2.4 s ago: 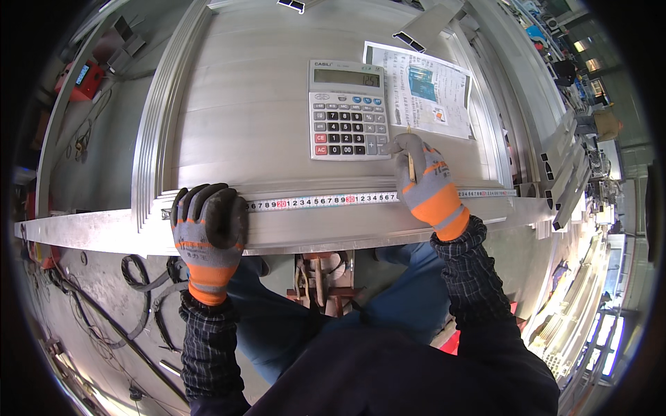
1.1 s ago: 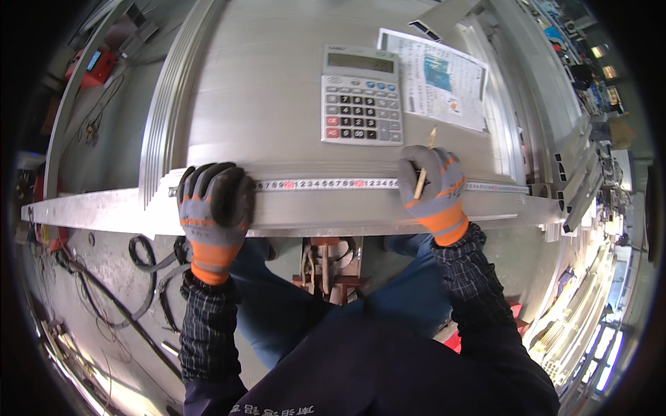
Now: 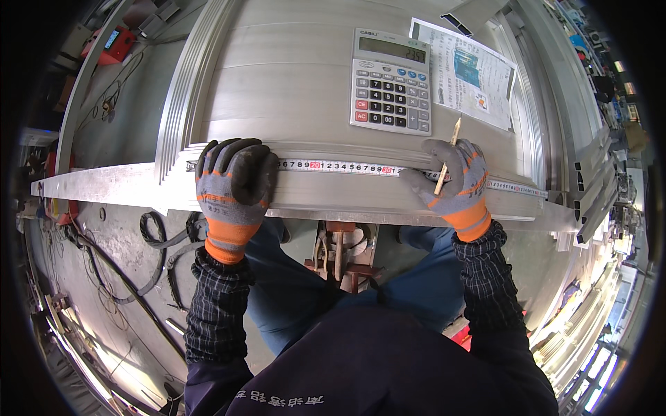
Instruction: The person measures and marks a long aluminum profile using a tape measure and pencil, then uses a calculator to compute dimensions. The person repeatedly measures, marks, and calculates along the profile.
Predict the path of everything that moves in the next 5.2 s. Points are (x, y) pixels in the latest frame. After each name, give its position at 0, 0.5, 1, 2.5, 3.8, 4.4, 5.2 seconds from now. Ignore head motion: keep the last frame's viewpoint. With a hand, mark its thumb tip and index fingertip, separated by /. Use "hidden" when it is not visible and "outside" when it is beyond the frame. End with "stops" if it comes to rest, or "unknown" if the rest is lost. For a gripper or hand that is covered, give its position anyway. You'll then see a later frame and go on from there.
wooden pencil: (447, 158) (447, 158) (444, 157) (373, 141) (410, 104) (424, 92) (405, 127)
right hand: (407, 175)/(425, 148) (407, 176)/(426, 148) (404, 176)/(425, 149) (344, 157)/(359, 137) (392, 111)/(394, 87) (407, 96)/(405, 85) (396, 133)/(390, 117)

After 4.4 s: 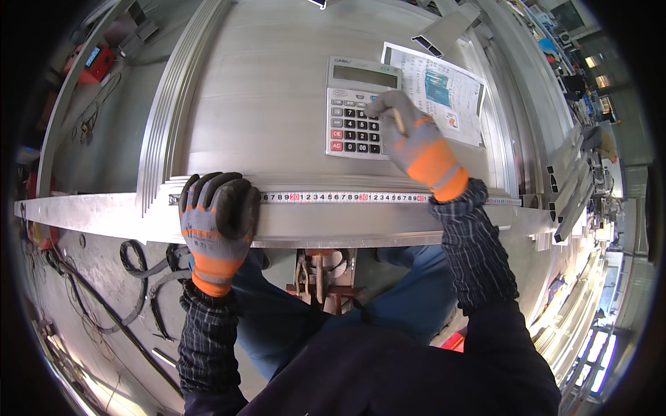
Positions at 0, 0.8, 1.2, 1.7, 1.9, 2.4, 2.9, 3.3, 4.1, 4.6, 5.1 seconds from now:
wooden pencil: (399, 118) (381, 154) (379, 137) (381, 139) (368, 149) (391, 122) (374, 119) (383, 150) (365, 126) (426, 143) (407, 147)
right hand: (382, 123)/(380, 111) (372, 160)/(366, 144) (367, 144)/(362, 127) (372, 144)/(358, 131) (358, 162)/(348, 142) (368, 135)/(368, 111) (367, 129)/(364, 113) (374, 151)/(371, 139) (358, 136)/(362, 110) (413, 143)/(408, 131) (391, 150)/(390, 133)

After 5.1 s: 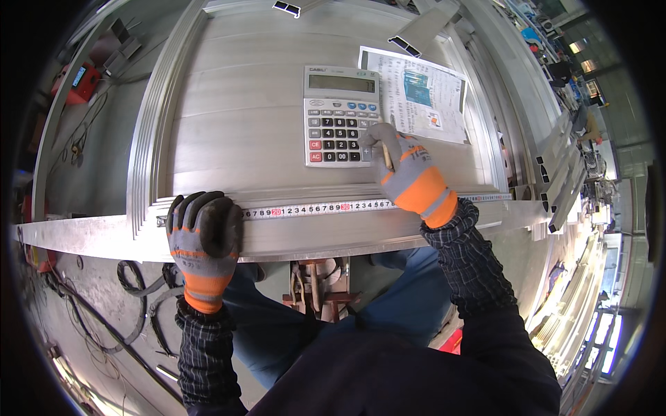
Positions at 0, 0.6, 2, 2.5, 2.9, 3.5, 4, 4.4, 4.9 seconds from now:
wooden pencil: (386, 151) (386, 152) (380, 170) (360, 112) (399, 113) (428, 103) (443, 187) (278, 160) (378, 136)
silver desk calculator: (343, 115) (343, 115) (343, 115) (303, 109) (293, 105) stops
printed paper sheet: (415, 95) (415, 95) (415, 95) (393, 88) (375, 92) (390, 71) stops
left hand: (232, 218)/(225, 202) (233, 217)/(226, 203) (224, 215)/(219, 202) (223, 214)/(217, 202) (223, 214)/(217, 202) (218, 213)/(213, 202) (217, 213)/(212, 202) (222, 213)/(216, 202) (230, 216)/(224, 203)
right hand: (370, 156)/(367, 139) (373, 154)/(370, 137) (364, 184)/(369, 153) (361, 112)/(361, 103) (396, 115)/(406, 102) (417, 113)/(426, 96) (419, 200)/(421, 177) (289, 193)/(281, 169) (356, 157)/(351, 124)

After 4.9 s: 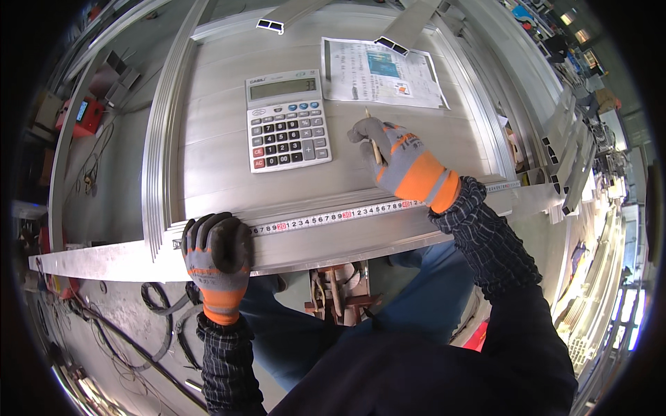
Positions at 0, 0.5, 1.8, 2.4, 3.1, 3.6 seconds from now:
wooden pencil: (374, 140) (341, 137) (263, 166) (296, 176) (324, 146) (322, 144)
right hand: (355, 164)/(346, 132) (338, 159)/(337, 128) (274, 183)/(259, 165) (305, 199)/(289, 173) (324, 161)/(311, 143) (318, 148)/(306, 140)

